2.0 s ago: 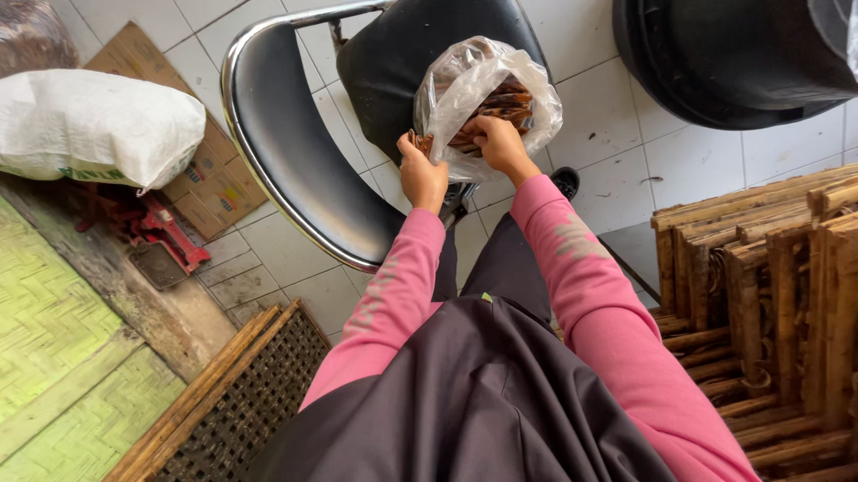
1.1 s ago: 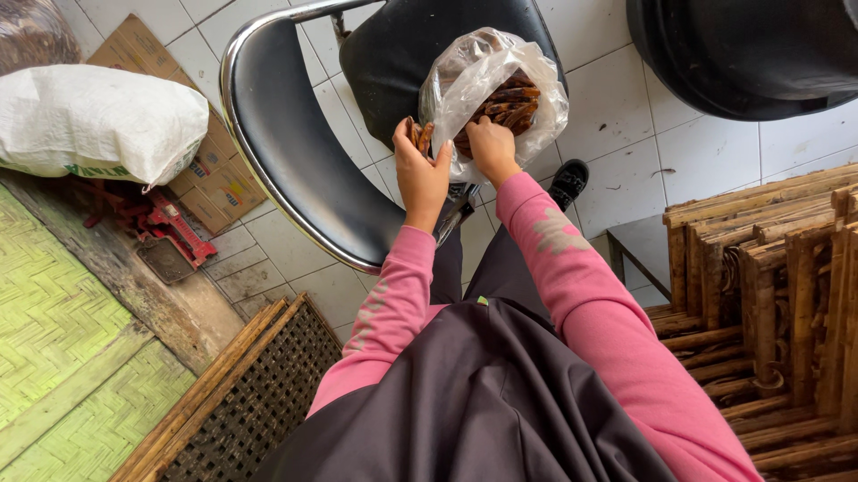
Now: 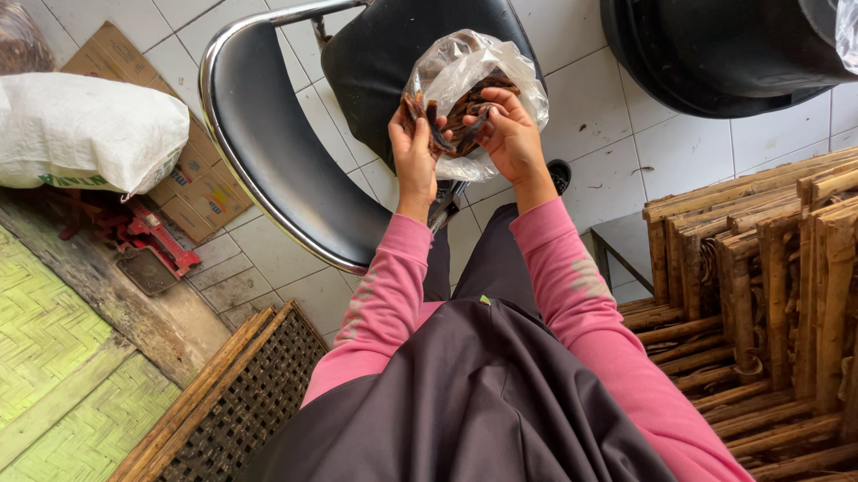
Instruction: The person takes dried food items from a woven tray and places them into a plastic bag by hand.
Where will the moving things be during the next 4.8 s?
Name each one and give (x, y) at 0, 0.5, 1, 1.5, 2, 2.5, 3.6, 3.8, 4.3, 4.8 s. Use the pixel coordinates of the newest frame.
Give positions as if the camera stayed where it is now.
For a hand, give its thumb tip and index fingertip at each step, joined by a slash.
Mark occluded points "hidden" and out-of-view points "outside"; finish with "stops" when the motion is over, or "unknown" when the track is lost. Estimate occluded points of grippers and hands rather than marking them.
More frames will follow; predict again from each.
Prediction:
bunch of dried banana slices: (425, 118) (420, 116) (422, 121) (448, 119) (411, 104) (432, 115) (418, 113) (425, 121) (403, 108) (406, 123)
left hand: (422, 119)/(415, 102) (413, 122)/(413, 104) (434, 128)/(420, 110) (452, 125)/(447, 108) (419, 115)/(410, 99) (441, 127)/(437, 114) (421, 121)/(421, 114) (433, 126)/(431, 120) (409, 116)/(412, 105) (411, 133)/(411, 119)
right hand: (494, 108)/(488, 94) (463, 145)/(454, 133) (459, 138)/(463, 133) (472, 111)/(463, 111) (481, 117)/(474, 108) (460, 125)/(453, 113) (451, 123)/(451, 118) (454, 122)/(462, 108) (506, 100)/(505, 76) (458, 128)/(446, 107)

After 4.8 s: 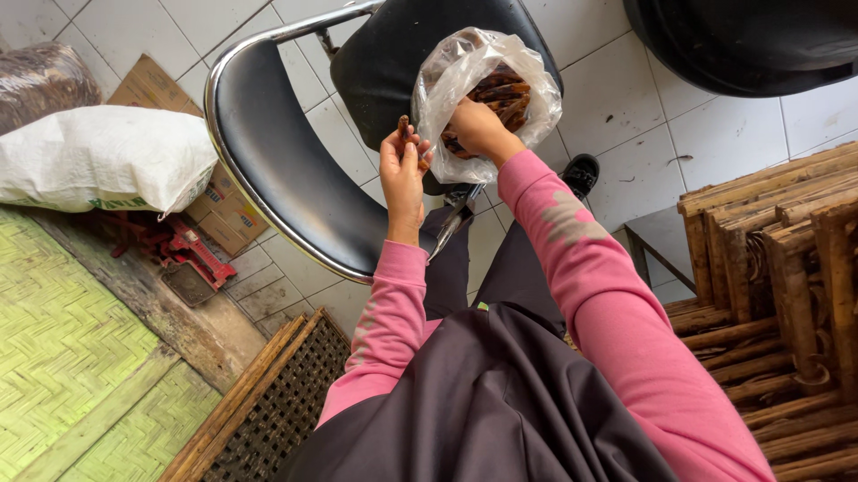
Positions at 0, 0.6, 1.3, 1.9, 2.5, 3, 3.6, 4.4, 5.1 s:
left hand: (410, 143)/(410, 129) (425, 146)/(421, 126) (407, 142)/(391, 122) (418, 141)/(395, 121) (685, 274)/(695, 237) outside outside outside outside
right hand: (460, 133)/(447, 114) (453, 120)/(448, 117) (454, 129)/(435, 111) (457, 130)/(443, 121) outside outside unknown

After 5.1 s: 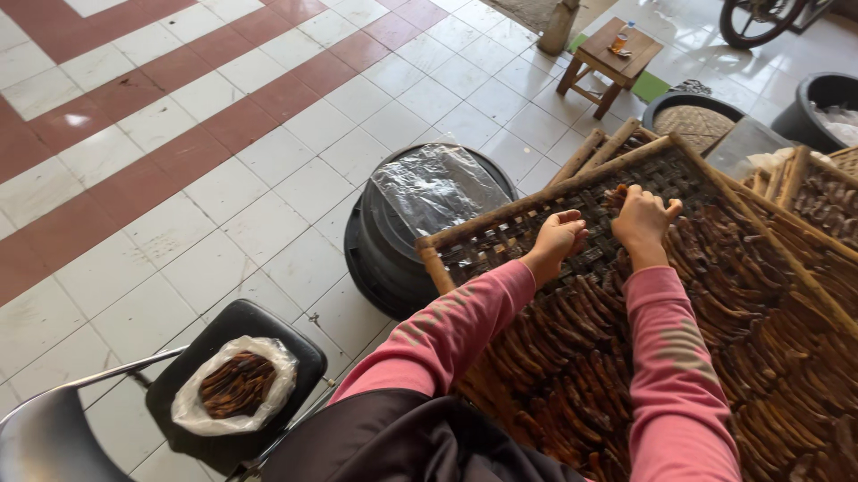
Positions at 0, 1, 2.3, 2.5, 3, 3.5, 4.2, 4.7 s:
bunch of dried banana slices: (621, 198) (217, 299) (206, 347) (206, 348) (216, 349) (193, 345) (213, 342) (210, 344)
left hand: (582, 222)/(579, 215) (227, 304)/(237, 287) (213, 345)/(212, 337) (215, 348)/(216, 342) (219, 348)/(223, 340) (194, 346)/(198, 337) (223, 347)/(221, 338) (239, 354)/(202, 334)
right hand: (623, 211)/(632, 194) (233, 309)/(234, 285) (280, 356)/(276, 349) (256, 358)/(256, 353) (252, 343)/(252, 334) (263, 341)/(264, 335) (260, 338)/(262, 333) (281, 327)/(281, 319)

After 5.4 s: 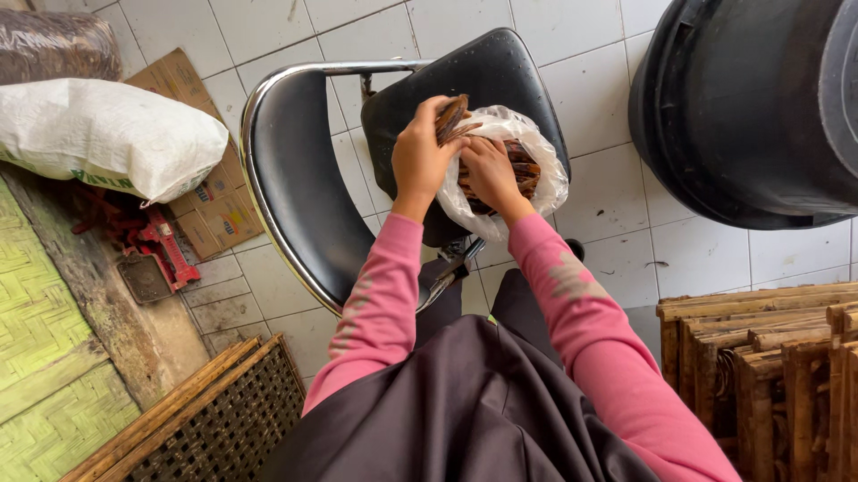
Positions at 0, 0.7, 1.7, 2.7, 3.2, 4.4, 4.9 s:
bunch of dried banana slices: (450, 118) (390, 125) (434, 121) (465, 147) (438, 114) (429, 140) (437, 108)
left hand: (467, 139)/(443, 100) (438, 143)/(393, 109) (458, 153)/(423, 104) (486, 170)/(469, 130) (446, 123)/(436, 100) (438, 137)/(437, 115) (480, 129)/(450, 87)
right hand: (471, 166)/(459, 154) (513, 171)/(510, 151) (461, 150)/(453, 133) (491, 158)/(494, 148) (477, 159)/(471, 148) (471, 167)/(478, 140) (516, 175)/(512, 164)

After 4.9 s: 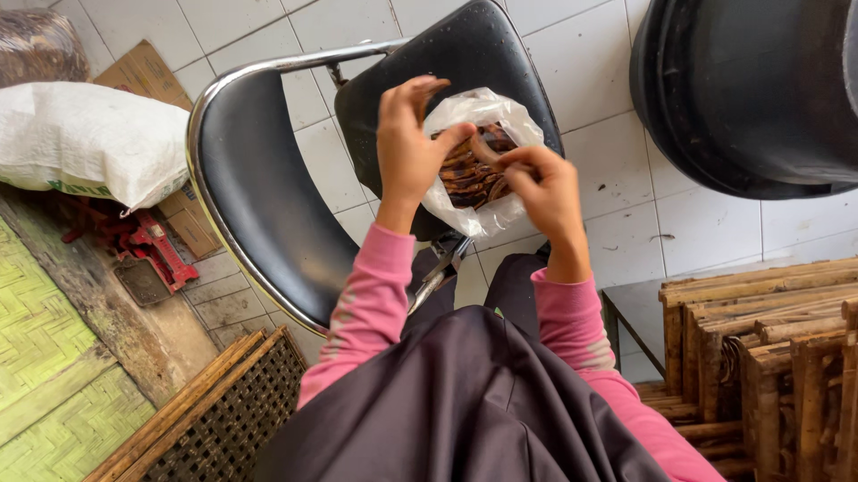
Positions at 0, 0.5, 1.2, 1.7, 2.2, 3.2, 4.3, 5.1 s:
bunch of dried banana slices: (421, 102) (451, 87) (460, 128) (446, 139) (464, 141) hidden hidden hidden
left hand: (467, 120)/(433, 79) (458, 88)/(456, 70) (467, 139)/(466, 105) (451, 132)/(436, 107) (476, 148)/(462, 121) (458, 107)/(451, 49) (515, 76)/(517, 78) (502, 173)/(501, 134)
right hand: (510, 164)/(506, 153) (461, 114)/(455, 101) (494, 144)/(492, 123) (531, 134)/(541, 115) (498, 152)/(515, 118) (477, 161)/(468, 145) (434, 134)/(456, 96) (537, 246)/(529, 216)

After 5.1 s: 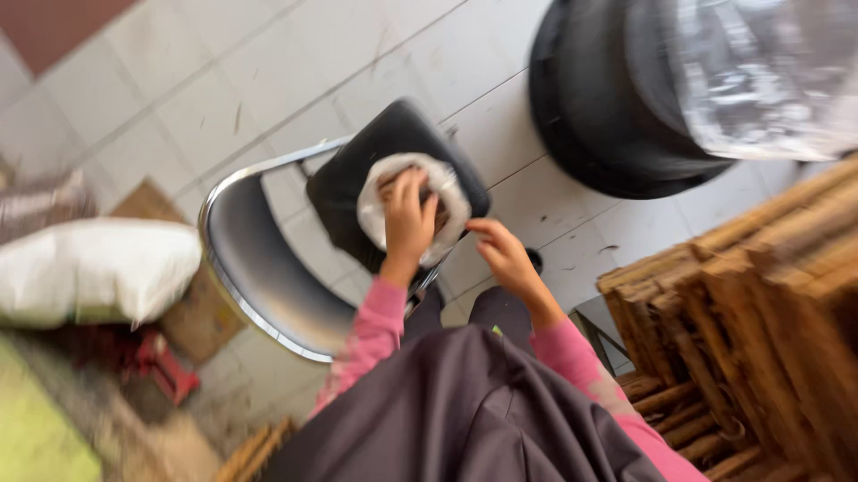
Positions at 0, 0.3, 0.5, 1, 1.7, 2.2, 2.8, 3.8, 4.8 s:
bunch of dried banana slices: hidden (776, 259) (776, 259) (776, 259) (798, 262) (805, 268) (843, 280) (739, 215) (813, 209)
left hand: (435, 192)/(426, 167) (633, 301)/(637, 263) outside outside outside outside outside outside outside
right hand: (481, 246)/(469, 226) (641, 305)/(645, 278) outside outside outside outside outside outside outside

